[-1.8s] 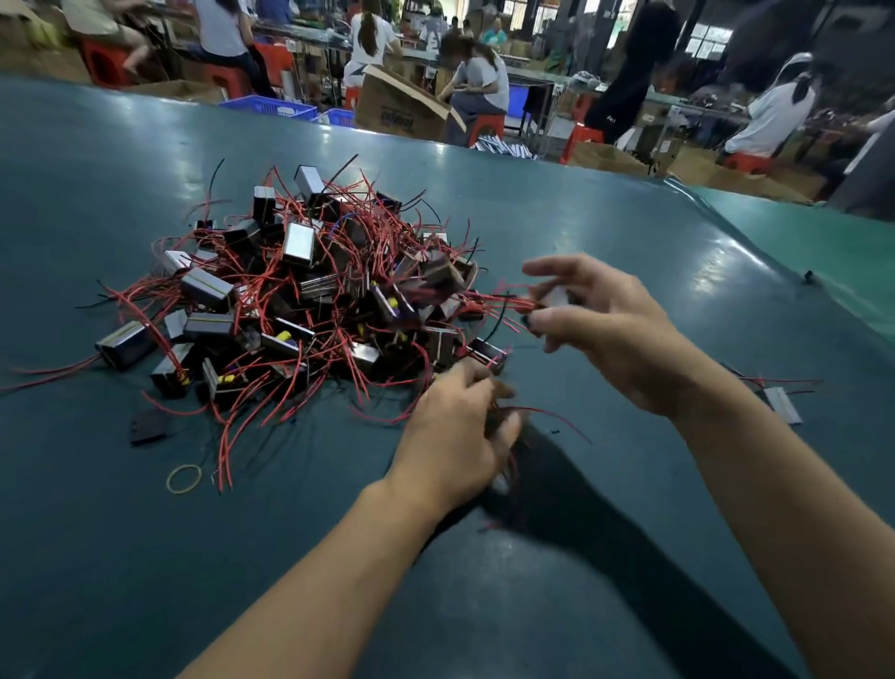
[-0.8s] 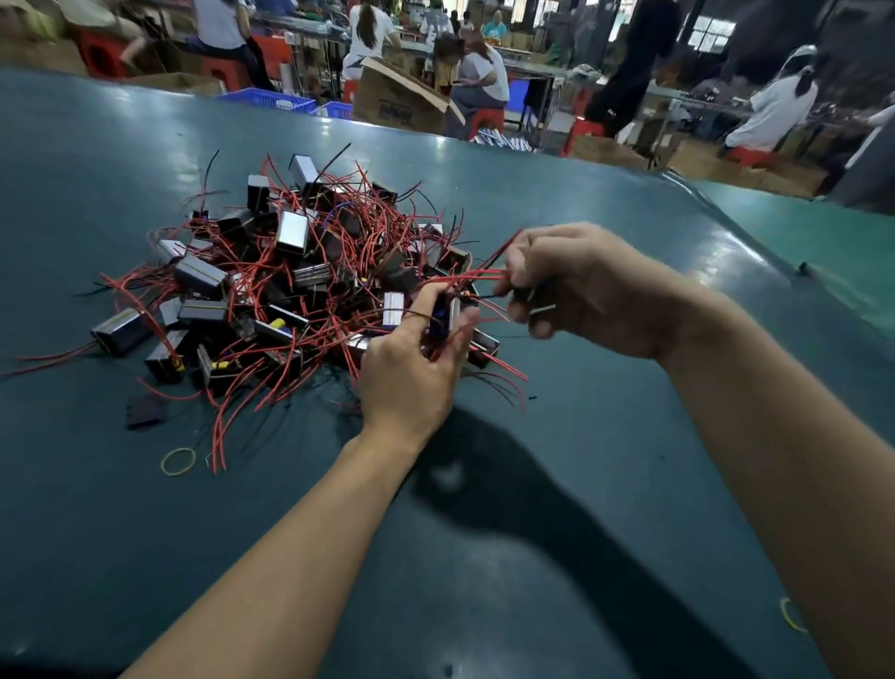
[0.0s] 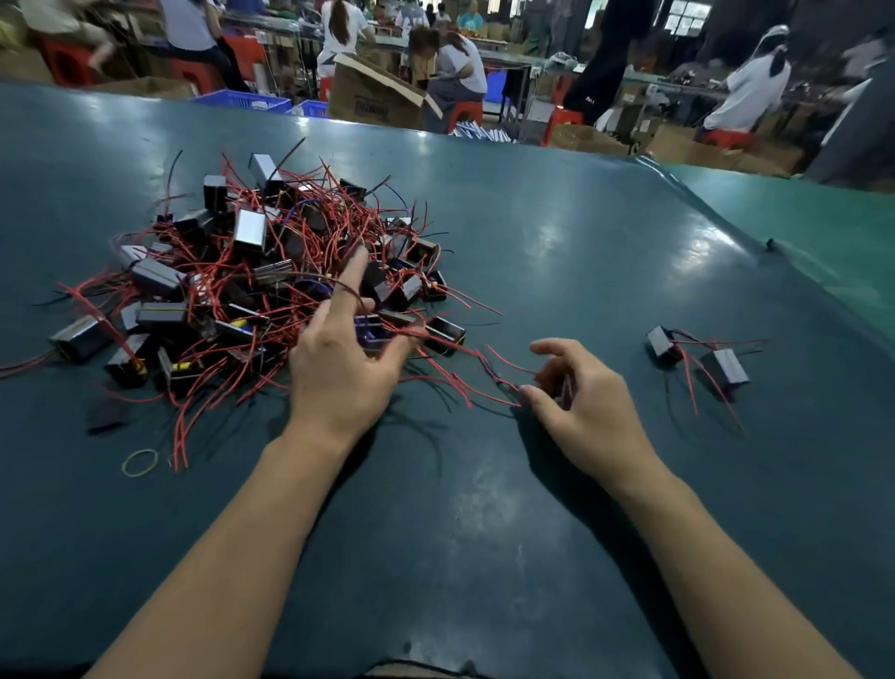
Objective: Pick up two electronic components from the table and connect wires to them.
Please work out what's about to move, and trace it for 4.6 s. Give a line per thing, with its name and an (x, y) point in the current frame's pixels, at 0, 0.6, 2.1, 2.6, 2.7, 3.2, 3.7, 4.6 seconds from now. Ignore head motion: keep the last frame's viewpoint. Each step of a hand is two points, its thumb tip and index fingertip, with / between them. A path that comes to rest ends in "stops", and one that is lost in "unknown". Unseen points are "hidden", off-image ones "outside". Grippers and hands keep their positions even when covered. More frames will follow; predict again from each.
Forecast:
black and silver component with red and black wires: (564, 388) (557, 388) (532, 420) (523, 448) (530, 440) (538, 430) (528, 439) (506, 445)
black and silver component with red and black wires: (371, 332) hidden hidden (398, 431) (398, 432) (417, 430) (433, 436) (469, 449)
left hand: (407, 327)/(367, 256) (419, 184)/(385, 231) (470, 411)/(466, 408) (419, 356)/(450, 445) (412, 442)/(448, 431) (463, 407)/(454, 407) (442, 362)/(447, 338) (496, 351)/(499, 354)
right hand: (521, 389)/(527, 353) (531, 383)/(523, 358) (562, 329)/(532, 373) (496, 426)/(505, 409) (496, 420)/(497, 393) (527, 373)/(517, 358) (545, 358)/(569, 311) (495, 362)/(502, 353)

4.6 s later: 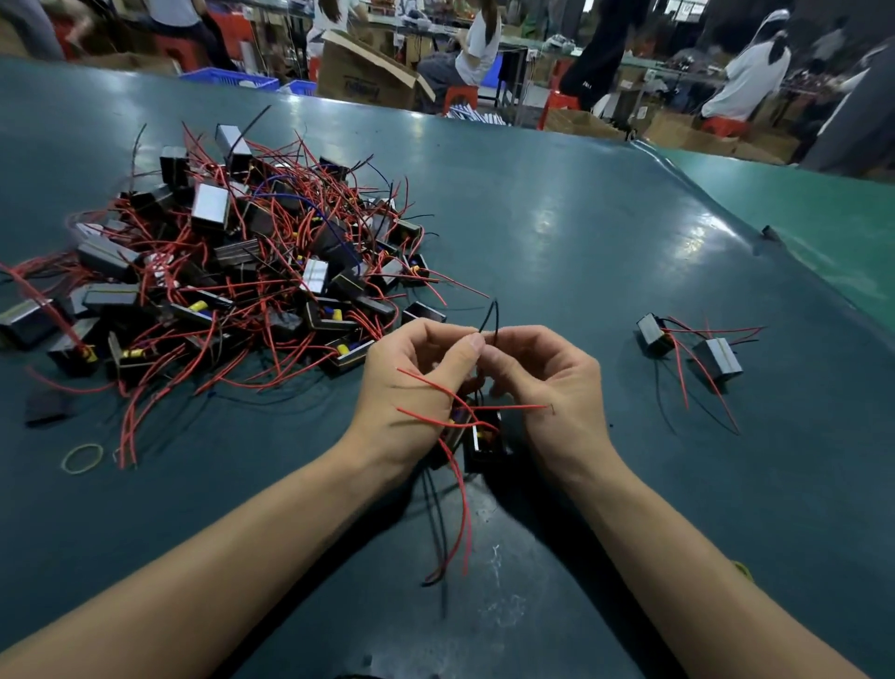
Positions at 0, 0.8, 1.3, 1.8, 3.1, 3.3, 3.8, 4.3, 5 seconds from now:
black and silver component with red and black wires: (482, 438) (451, 423) (444, 436) (445, 441) (440, 424) (439, 424) (437, 424) (430, 426) (429, 425)
black and silver component with red and black wires: (443, 442) (409, 421) (402, 429) (405, 428) hidden hidden hidden hidden hidden
left hand: (474, 338)/(477, 341) (444, 321)/(451, 331) (449, 330)/(456, 340) (438, 324)/(443, 332) (449, 355)/(454, 361) (450, 358)/(453, 364) (446, 353)/(450, 365) (440, 343)/(447, 352) (442, 344)/(446, 355)
right hand: (472, 349)/(479, 340) (479, 309)/(482, 313) (482, 321)/(485, 317) (480, 327)/(485, 332) (488, 356)/(476, 360) (483, 358)/(475, 371) (469, 345)/(480, 373) (479, 352)/(471, 362) (473, 369)/(474, 317)

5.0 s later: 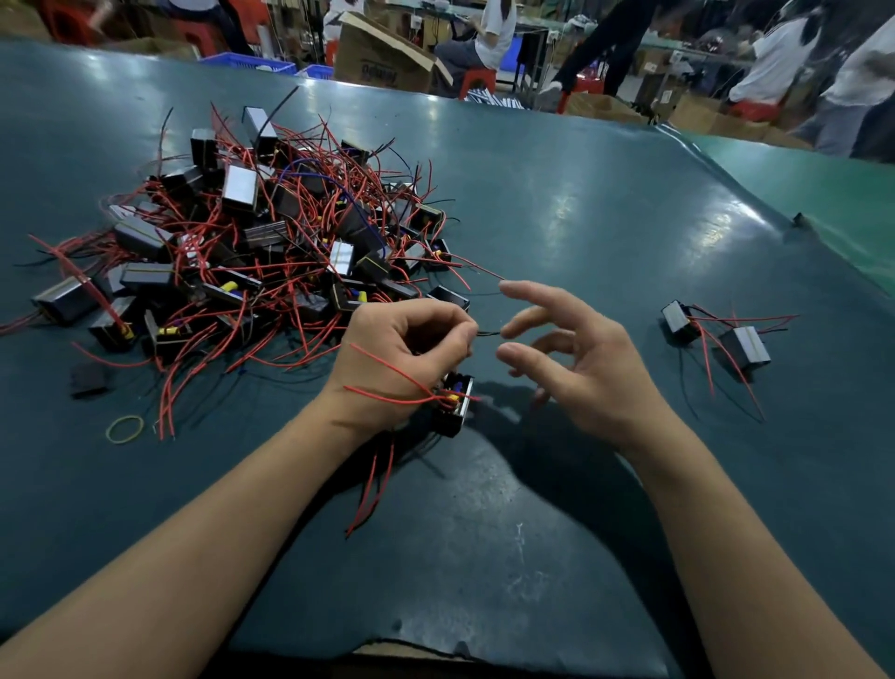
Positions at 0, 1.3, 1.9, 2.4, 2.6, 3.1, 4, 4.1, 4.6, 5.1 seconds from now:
black and silver component with red and black wires: hidden hidden (413, 392) (408, 397) (414, 407) (405, 396) (404, 374) (408, 371) (431, 373) hidden
left hand: (467, 326)/(471, 337) (479, 340)/(484, 350) (415, 309)/(405, 350) (392, 362)/(440, 346) (434, 358)/(449, 365) (442, 334)/(449, 341) (402, 287)/(405, 310) (394, 282)/(402, 319) (433, 359)/(457, 352) (438, 332)/(438, 329)
right hand: (498, 351)/(500, 299) (507, 343)/(536, 360) (470, 328)/(465, 341) (478, 336)/(470, 323) (490, 336)/(491, 310) (495, 306)/(485, 293) (480, 323)/(471, 336) (484, 331)/(475, 346) (495, 342)/(481, 346) (515, 289)/(518, 294)

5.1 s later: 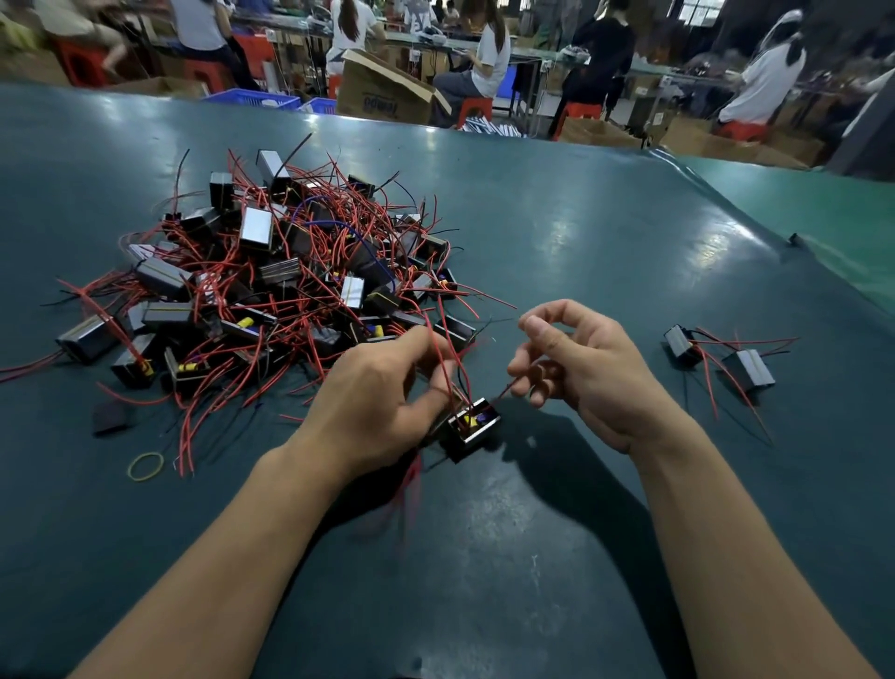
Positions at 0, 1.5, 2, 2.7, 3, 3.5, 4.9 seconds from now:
black and silver component with red and black wires: (470, 428) (445, 452) (449, 443) (435, 439) (428, 439) (430, 442) (422, 451)
left hand: (450, 367)/(450, 363) (477, 360)/(474, 365) (477, 358)/(474, 367) (469, 344)/(469, 341) (459, 338)/(462, 337) (465, 349)/(465, 347) (465, 362)/(468, 355)
right hand: (524, 323)/(527, 328) (501, 336)/(500, 345) (504, 318)/(506, 350) (494, 335)/(509, 321) (483, 341)/(491, 339) (485, 342)/(486, 341) (494, 355)/(486, 356)

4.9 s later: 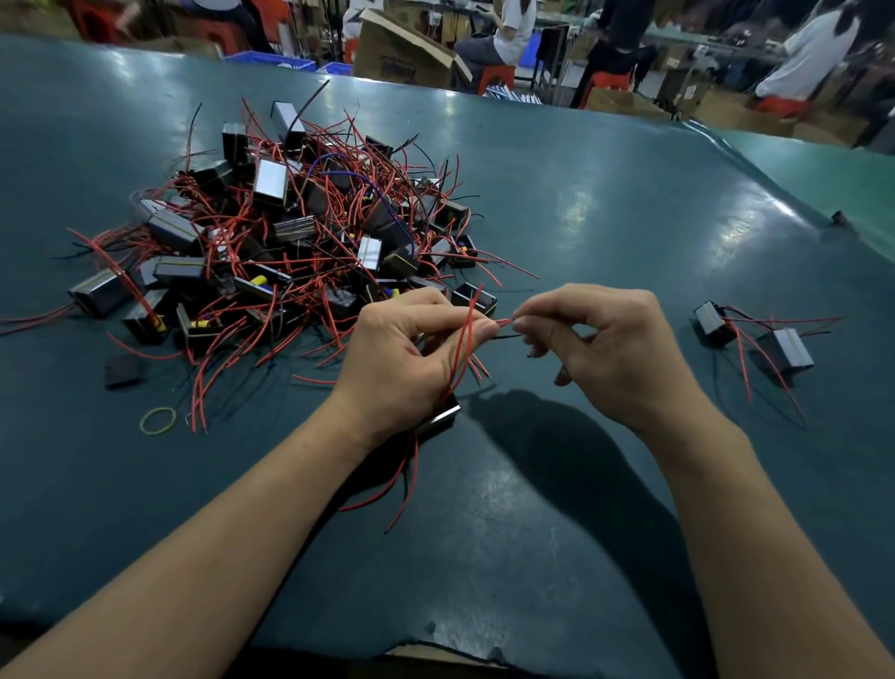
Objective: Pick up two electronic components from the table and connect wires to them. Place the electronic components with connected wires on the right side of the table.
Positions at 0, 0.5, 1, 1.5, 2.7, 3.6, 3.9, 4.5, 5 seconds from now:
black and silver component with red and black wires: (439, 416) (443, 415) (442, 417) (508, 400) (763, 350) stops
black and silver component with red and black wires: hidden hidden hidden (509, 365) (721, 319) stops
black and silver component with red and black wires: hidden hidden hidden hidden hidden (520, 333) (612, 277) (571, 322) (550, 384)
black and silver component with red and black wires: hidden hidden hidden hidden hidden hidden hidden (361, 261) (460, 389)
left hand: (488, 324)/(491, 317) (484, 324)/(486, 323) (486, 328)/(492, 323) (459, 302)/(467, 269) (418, 327)/(398, 302) (409, 322)/(415, 302) (396, 317)/(385, 281) (402, 245)/(358, 232) (451, 400)/(498, 349)
right hand: (518, 319)/(510, 319) (509, 304)/(518, 347) (516, 321)/(511, 318) (626, 260)/(626, 294) (503, 325)/(497, 325) (522, 325)/(534, 307) (621, 281)/(606, 247) (566, 266)/(610, 341) (548, 362)/(551, 366)

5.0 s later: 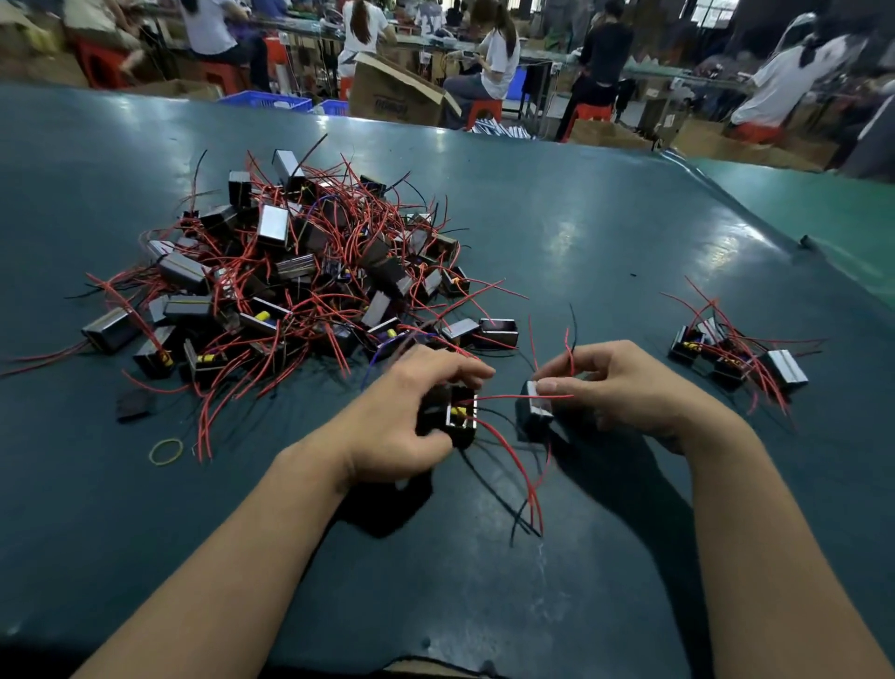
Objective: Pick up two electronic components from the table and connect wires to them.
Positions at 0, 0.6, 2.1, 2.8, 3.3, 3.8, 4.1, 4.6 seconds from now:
black and silver component with red and black wires: (536, 407) (556, 423) hidden (473, 439) (459, 434) (454, 428) stops
black and silver component with red and black wires: (450, 414) (449, 420) (480, 435) (450, 444) (441, 434) (437, 430) stops
left hand: (442, 425)/(486, 376) (467, 376)/(472, 380) (475, 339)/(477, 338) (486, 339)/(487, 346) (481, 338)/(479, 342) (477, 338)/(475, 344) (471, 334)/(472, 343) (462, 326)/(463, 337)
right hand: (533, 387)/(536, 390) (561, 356)/(549, 341) (495, 337)/(494, 347) (490, 335)/(499, 318) (497, 330)/(502, 324) (500, 333)/(504, 337) stops

